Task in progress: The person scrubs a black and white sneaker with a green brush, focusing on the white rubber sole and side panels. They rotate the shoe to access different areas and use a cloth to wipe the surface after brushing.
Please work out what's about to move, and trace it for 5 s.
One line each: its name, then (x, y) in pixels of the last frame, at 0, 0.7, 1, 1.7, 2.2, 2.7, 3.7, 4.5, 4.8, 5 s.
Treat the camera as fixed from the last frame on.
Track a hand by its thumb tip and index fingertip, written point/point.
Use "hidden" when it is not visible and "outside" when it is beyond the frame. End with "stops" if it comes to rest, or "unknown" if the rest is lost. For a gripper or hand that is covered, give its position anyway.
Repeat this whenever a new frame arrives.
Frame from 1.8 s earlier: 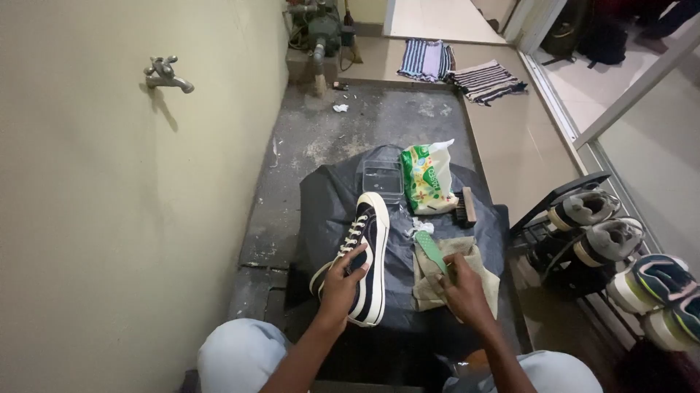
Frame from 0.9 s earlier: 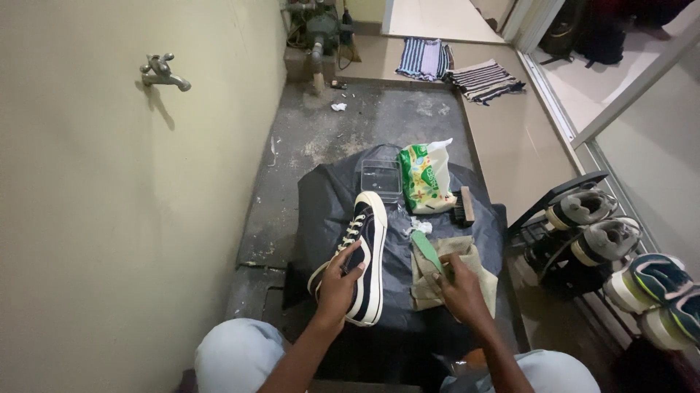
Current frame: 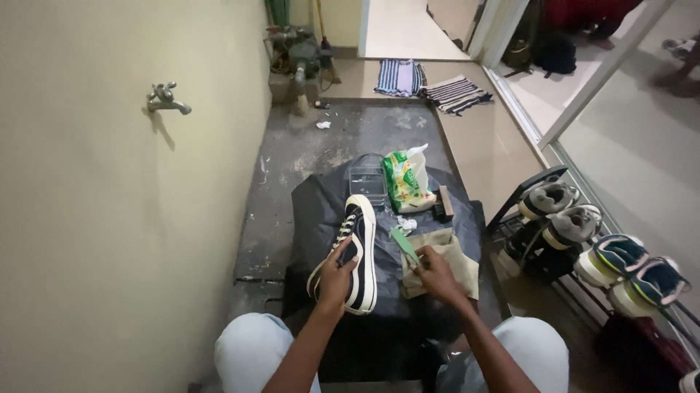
green brush: (408, 248) (406, 227) (406, 231) (426, 226) (418, 237) (416, 238) (409, 246) stops
right hand: (413, 266)/(412, 255) (411, 245)/(412, 235) (411, 246)/(412, 238) (432, 242)/(432, 235) (430, 253)/(426, 243) (429, 256)/(427, 240) (421, 263)/(415, 238) (421, 264)/(416, 246) stops

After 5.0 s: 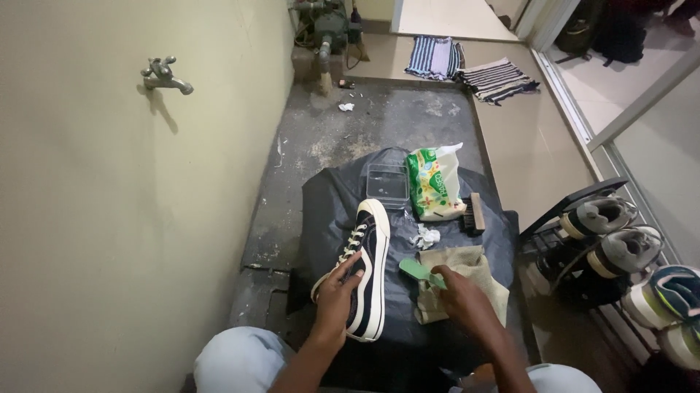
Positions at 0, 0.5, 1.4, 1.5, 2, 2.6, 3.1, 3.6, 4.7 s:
green brush: (423, 273) (426, 273) (429, 270) (430, 265) stops
right hand: (437, 295)/(430, 275) (440, 295)/(434, 272) (442, 293)/(436, 270) (445, 289)/(437, 267) stops

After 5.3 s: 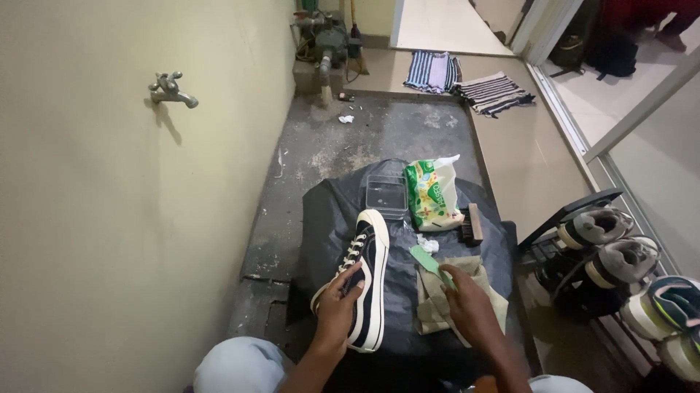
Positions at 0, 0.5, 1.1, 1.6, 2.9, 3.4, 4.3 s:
green brush: (432, 265) (435, 259) (432, 257) (433, 256) (431, 259) (432, 257) (421, 217)
right hand: (445, 289)/(439, 269) (446, 286)/(442, 263) (444, 282)/(440, 262) (447, 281)/(443, 260) (443, 284)/(441, 262) (444, 284)/(442, 262) (429, 236)/(427, 224)

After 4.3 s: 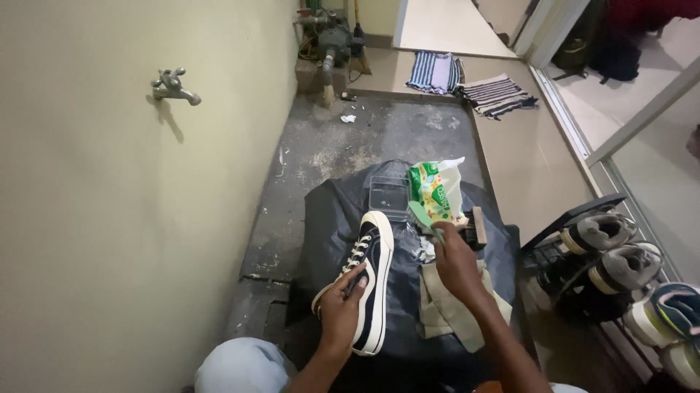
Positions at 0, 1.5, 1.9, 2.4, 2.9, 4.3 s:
green brush: (427, 221) (404, 203) (403, 204) (408, 199) (415, 259) (401, 259)
left hand: (366, 280)/(367, 263) (357, 269)/(358, 252) (357, 269)/(359, 251) (358, 269)/(359, 253) (364, 275)/(366, 261) (359, 282)/(359, 266)
right hand: (434, 239)/(432, 227) (409, 217)/(410, 208) (410, 218)/(409, 207) (414, 214)/(414, 202) (430, 292)/(423, 265) (408, 297)/(403, 262)

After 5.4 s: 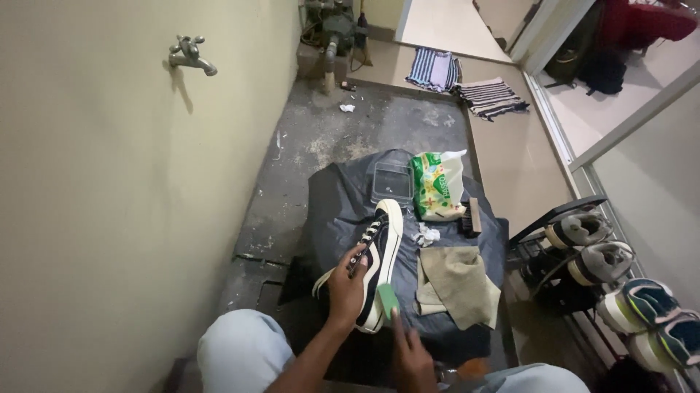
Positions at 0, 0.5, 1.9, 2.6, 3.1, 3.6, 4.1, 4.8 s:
green brush: (390, 307) (389, 325) (398, 280) (391, 314) (394, 292) (394, 293) (397, 285) (395, 291)
left hand: (363, 260)/(366, 246) (368, 265)/(357, 263) (374, 279)/(369, 303) (372, 277)/(366, 304) (369, 272)/(363, 300) (370, 270)/(365, 299) stops
right hand: (400, 339)/(393, 313) (407, 359)/(391, 335) (400, 317)/(403, 285) (395, 349)/(393, 322) (397, 324)/(397, 296) (393, 328)/(399, 299) (392, 315)/(401, 289) (389, 321)/(394, 295)

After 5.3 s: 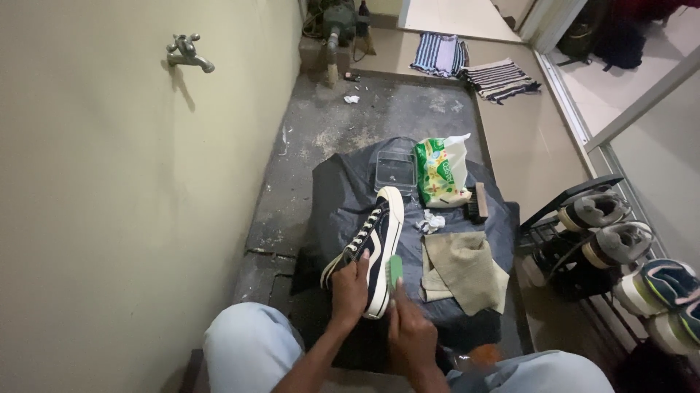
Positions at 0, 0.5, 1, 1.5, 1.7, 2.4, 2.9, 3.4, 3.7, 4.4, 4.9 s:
green brush: (397, 276) (395, 302) (395, 290) (394, 308) (395, 283) (392, 239) (391, 307) (392, 262) (392, 256) (393, 266) (394, 256)
right hand: (393, 307)/(400, 279) (393, 335)/(398, 309) (391, 323)/(396, 294) (390, 341)/(395, 314) (389, 316)/(396, 287) (390, 271)/(394, 242) (390, 341)/(393, 314) (389, 294)/(395, 265) (386, 287)/(395, 260) (389, 297)/(398, 268) (389, 287)/(398, 261)

